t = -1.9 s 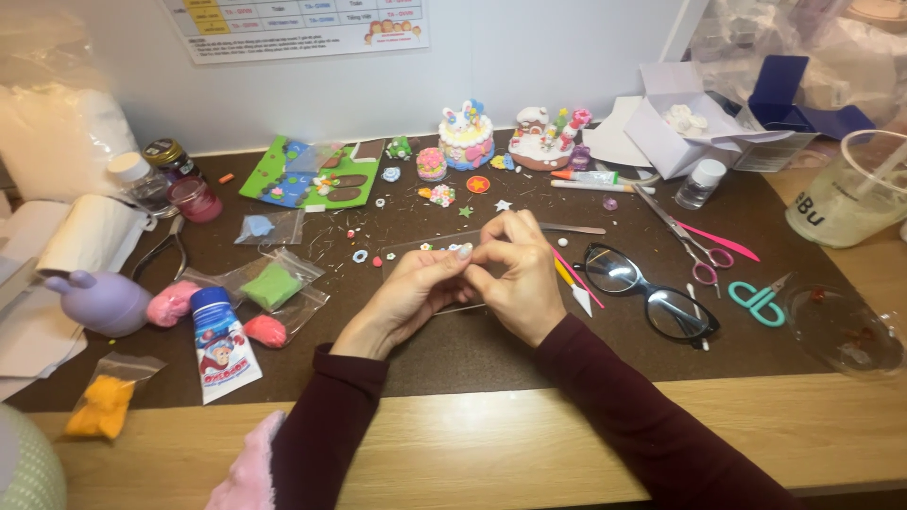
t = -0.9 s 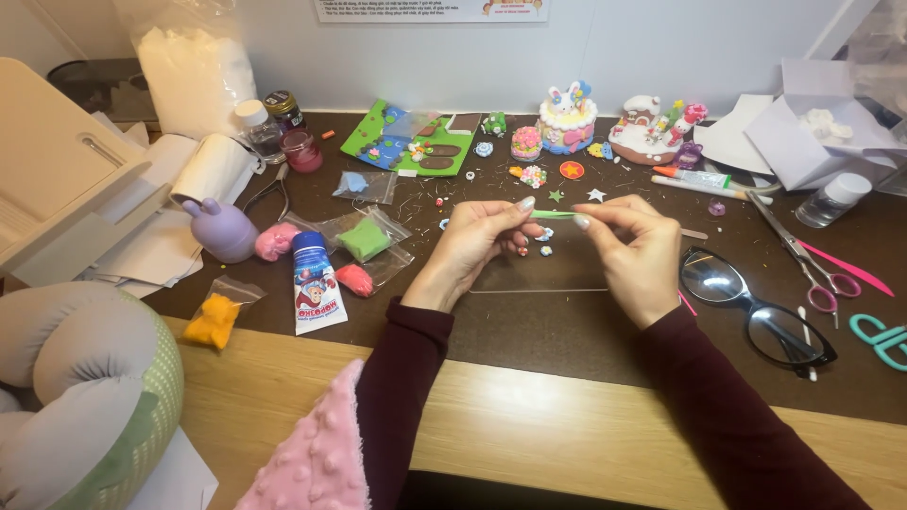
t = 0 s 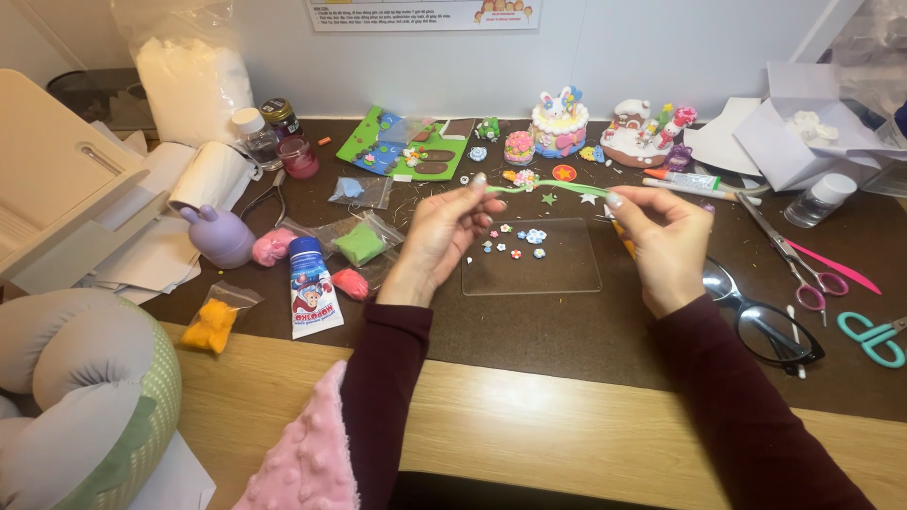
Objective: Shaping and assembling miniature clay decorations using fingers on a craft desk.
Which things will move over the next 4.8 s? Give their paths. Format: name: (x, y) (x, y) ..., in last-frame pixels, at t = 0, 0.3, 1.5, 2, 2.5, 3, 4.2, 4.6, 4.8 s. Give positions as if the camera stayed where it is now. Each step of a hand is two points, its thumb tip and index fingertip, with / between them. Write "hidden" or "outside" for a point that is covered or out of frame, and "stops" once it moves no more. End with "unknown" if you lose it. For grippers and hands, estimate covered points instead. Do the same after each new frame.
small piece of light green clay: (550, 186) (553, 218) (548, 219) (552, 223) (553, 231) (549, 223) (557, 231) (537, 213) (516, 199)
left hand: (482, 182)/(496, 191) (546, 219)/(559, 230) (547, 222)/(560, 239) (545, 203)/(562, 240) (549, 224)/(555, 230) (558, 225)/(562, 238) (552, 219)/(554, 236) (525, 203)/(523, 217) (503, 193)/(509, 207)
right hand: (610, 199)/(613, 188) (561, 227)/(564, 215) (555, 237)/(556, 211) (557, 236)/(559, 211) (557, 243)/(556, 205) (558, 237)/(554, 225) (560, 232)/(554, 225) (587, 215)/(587, 211) (601, 207)/(604, 199)

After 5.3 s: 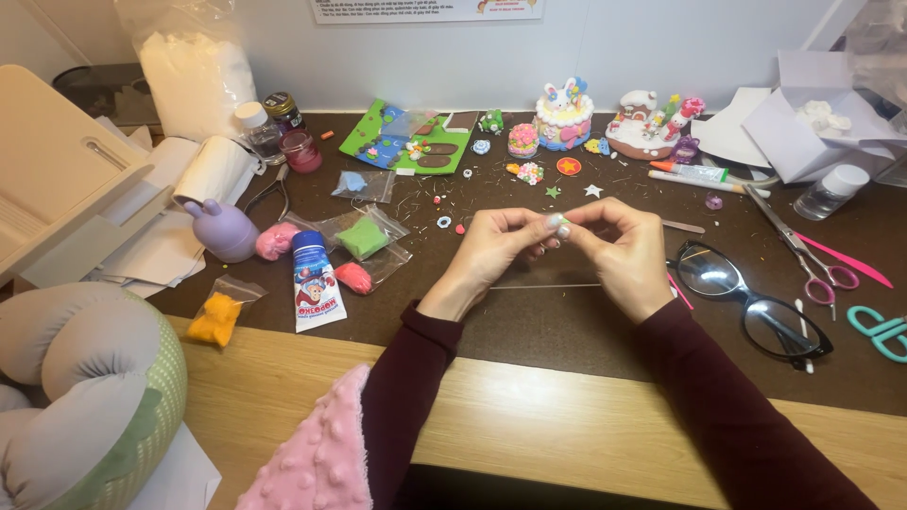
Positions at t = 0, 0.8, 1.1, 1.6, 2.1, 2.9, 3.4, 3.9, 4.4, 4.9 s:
left hand: (557, 218)/(558, 225) (545, 216)/(553, 223) (561, 222)/(567, 228) (553, 219)/(553, 236) (550, 210)/(559, 228) (550, 207)/(555, 235) (573, 238)/(573, 209) (564, 238)/(565, 220) (552, 224)/(551, 209) (552, 220)/(557, 217)
right hand: (558, 228)/(565, 216) (559, 233)/(564, 209) (560, 229)/(566, 203) (547, 241)/(545, 215) (563, 222)/(558, 216) (556, 228)/(554, 222) (568, 211)/(566, 247) (576, 200)/(582, 258) (581, 207)/(575, 223) (557, 233)/(558, 219)

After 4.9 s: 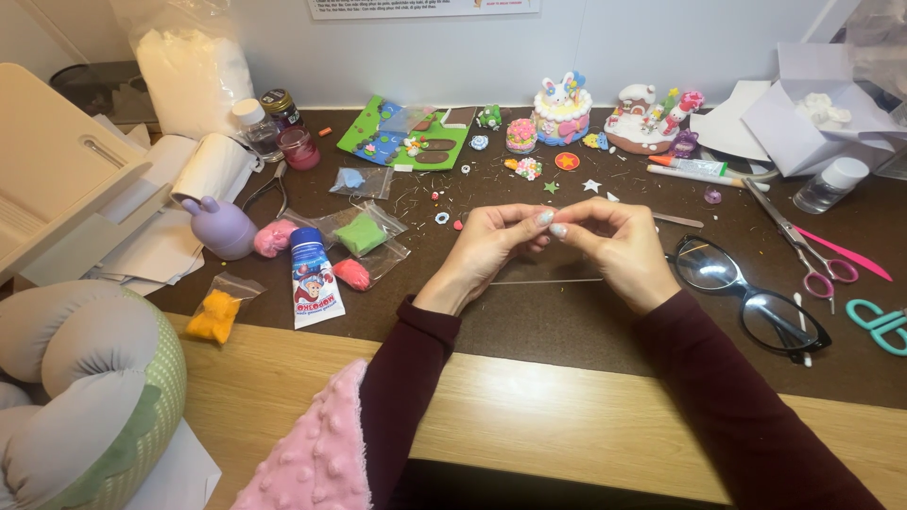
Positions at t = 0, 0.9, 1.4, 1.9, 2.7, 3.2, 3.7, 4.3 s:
small piece of light green clay: hidden hidden (545, 233) (559, 216) (555, 222) stops
left hand: (549, 215)/(554, 212) (536, 200)/(545, 219) (548, 202)/(537, 249) (552, 205)/(562, 227) (550, 205)/(547, 233) (548, 216)/(554, 238) (548, 214)/(558, 242) (549, 211)/(559, 232)
right hand: (554, 227)/(554, 213) (573, 215)/(572, 203) (540, 245)/(540, 226) (564, 215)/(560, 207) (548, 235)/(544, 208) (541, 246)/(535, 213) (546, 234)/(545, 222) (547, 233)/(546, 210)

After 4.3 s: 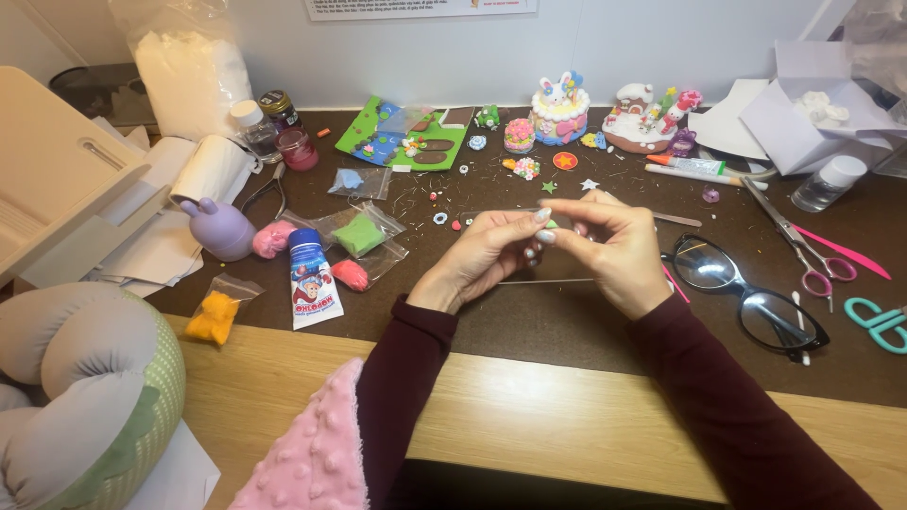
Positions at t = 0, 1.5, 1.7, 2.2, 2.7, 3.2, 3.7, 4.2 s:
small piece of light green clay: (550, 224) (552, 213) (556, 210) (569, 217) (574, 214) (557, 215) stops
left hand: (547, 211)/(558, 231) (546, 202)/(561, 231) (545, 205)/(556, 237) (549, 208)/(560, 233) (550, 210)/(560, 242) (542, 201)/(554, 233) (534, 194)/(547, 225) (535, 197)/(546, 226)
right hand: (545, 232)/(544, 209) (553, 221)/(549, 193) (552, 222)/(549, 193) (549, 225)/(549, 207) (558, 215)/(553, 222) (565, 210)/(543, 209) (566, 213)/(562, 189) (566, 208)/(562, 195)

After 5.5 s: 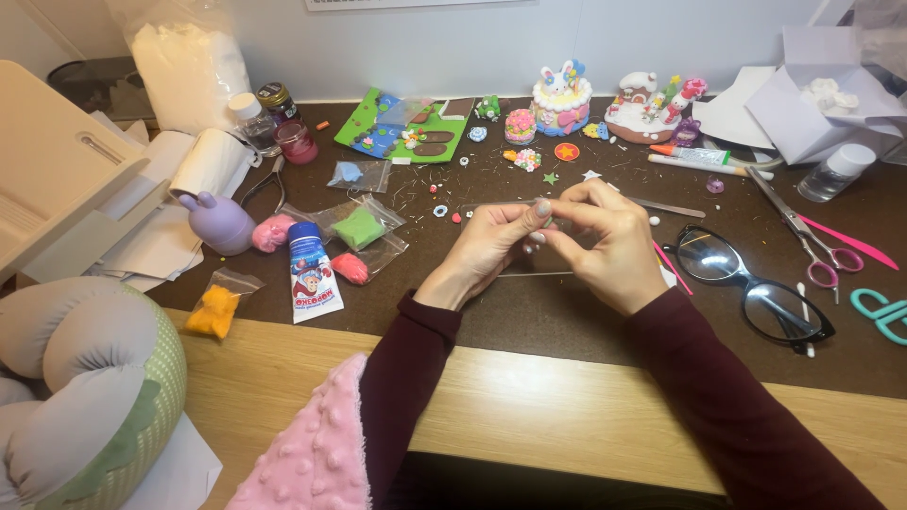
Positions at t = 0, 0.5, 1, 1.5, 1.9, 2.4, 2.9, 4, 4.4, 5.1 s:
small piece of light green clay: hidden hidden (551, 215) (553, 219) (567, 197) (550, 206) (551, 211) hidden hidden hidden
left hand: (549, 199)/(552, 227) (549, 199)/(568, 234) (547, 204)/(549, 216) (546, 197)/(558, 224) (544, 201)/(565, 210) (547, 206)/(557, 212) (540, 192)/(556, 210) (544, 209)/(547, 201) (530, 192)/(539, 186) (529, 179)/(529, 228)
right hand: (542, 231)/(538, 205) (555, 215)/(557, 222) (553, 220)/(545, 203) (552, 222)/(551, 211) (573, 194)/(561, 197) (558, 218)/(540, 187) (555, 214)/(551, 198) (586, 198)/(578, 176) (582, 201)/(572, 182) (571, 206)/(563, 186)

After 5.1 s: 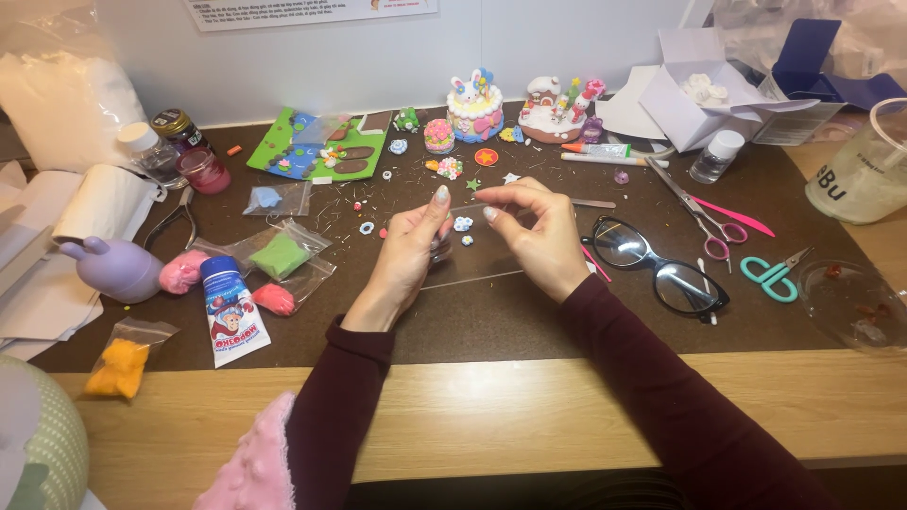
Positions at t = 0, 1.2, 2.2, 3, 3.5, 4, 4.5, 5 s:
small piece of light green clay: hidden (467, 230) (464, 218) (466, 192) (475, 210) (475, 215) (474, 217) (472, 205)
left hand: (445, 189)/(452, 237) (466, 202)/(485, 224) (461, 204)/(464, 224) (422, 183)/(429, 203) (462, 205)/(471, 222) (464, 206)/(473, 215) (467, 212)/(473, 214) (447, 198)/(454, 204)
right hand: (488, 211)/(478, 193) (464, 237)/(464, 221) (466, 223)/(458, 204) (523, 185)/(520, 181) (486, 205)/(483, 203) (487, 209)/(488, 202) (482, 216)/(481, 212) (502, 205)/(500, 201)

